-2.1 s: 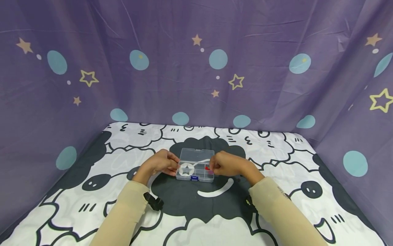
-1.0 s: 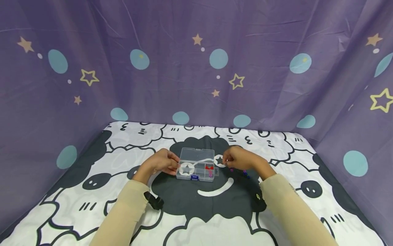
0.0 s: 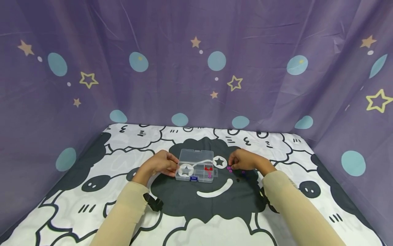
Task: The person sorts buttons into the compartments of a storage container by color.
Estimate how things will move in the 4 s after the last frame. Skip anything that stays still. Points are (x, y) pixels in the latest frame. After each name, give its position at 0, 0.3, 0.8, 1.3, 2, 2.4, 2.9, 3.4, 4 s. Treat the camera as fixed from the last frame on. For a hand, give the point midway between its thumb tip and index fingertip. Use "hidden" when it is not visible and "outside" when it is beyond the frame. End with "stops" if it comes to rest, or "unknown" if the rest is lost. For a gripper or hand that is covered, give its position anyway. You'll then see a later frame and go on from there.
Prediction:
purple button: (230, 167) (230, 168) (231, 167) (232, 165) (231, 162) (228, 162) (223, 165) (217, 169) (211, 173)
right hand: (227, 167) (227, 167) (228, 167) (229, 165) (227, 163) (223, 162) (219, 165) (213, 168) (207, 172)

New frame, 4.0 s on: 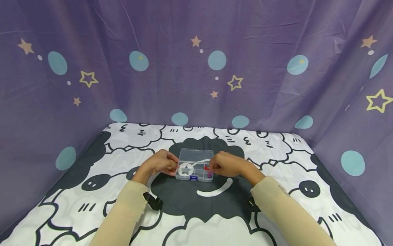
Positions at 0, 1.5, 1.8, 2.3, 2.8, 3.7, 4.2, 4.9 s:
right hand: (207, 171) (218, 166) (223, 165) (224, 167) stops

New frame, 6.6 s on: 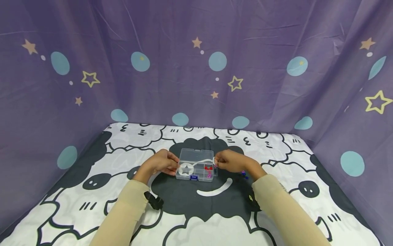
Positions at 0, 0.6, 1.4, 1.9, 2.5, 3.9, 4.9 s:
purple button: (216, 163) (209, 171) hidden hidden hidden hidden hidden
purple button: (231, 170) (231, 170) (231, 170) (231, 170) (231, 169) (231, 169) (224, 166)
right hand: (212, 166) (205, 170) (213, 165) (221, 165) (228, 170) (229, 170) (220, 168)

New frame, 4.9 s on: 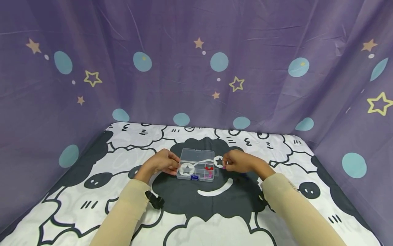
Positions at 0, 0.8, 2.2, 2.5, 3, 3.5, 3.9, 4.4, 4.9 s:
purple button: (225, 166) (213, 171) hidden hidden hidden hidden hidden hidden hidden
right hand: (221, 168) (210, 170) (222, 170) (230, 171) (243, 170) (242, 171) (240, 172) (241, 173) (243, 171)

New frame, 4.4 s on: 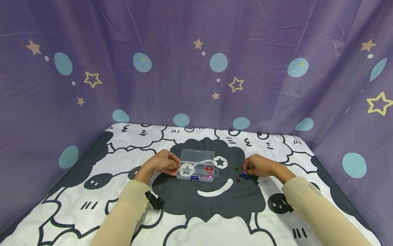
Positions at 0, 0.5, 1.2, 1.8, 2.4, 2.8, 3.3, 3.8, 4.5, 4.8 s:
purple button: (244, 172) (246, 170) (242, 169) (238, 168) (232, 167) (228, 166) (223, 168) (217, 169) (210, 174) hidden
right hand: (241, 173) (243, 171) (239, 169) (235, 169) (229, 167) (225, 167) (219, 169) (213, 169) (206, 169) (208, 164)

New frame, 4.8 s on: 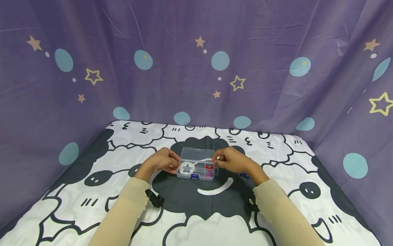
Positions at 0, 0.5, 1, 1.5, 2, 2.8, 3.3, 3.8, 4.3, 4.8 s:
dark blue button: hidden hidden hidden (245, 173) (245, 173) (244, 174) (244, 172) (242, 168) (234, 164) (224, 162)
right hand: (209, 163) (216, 159) (225, 161) (237, 167) (242, 173) (242, 175) (242, 173) (239, 168) (230, 164) (219, 163)

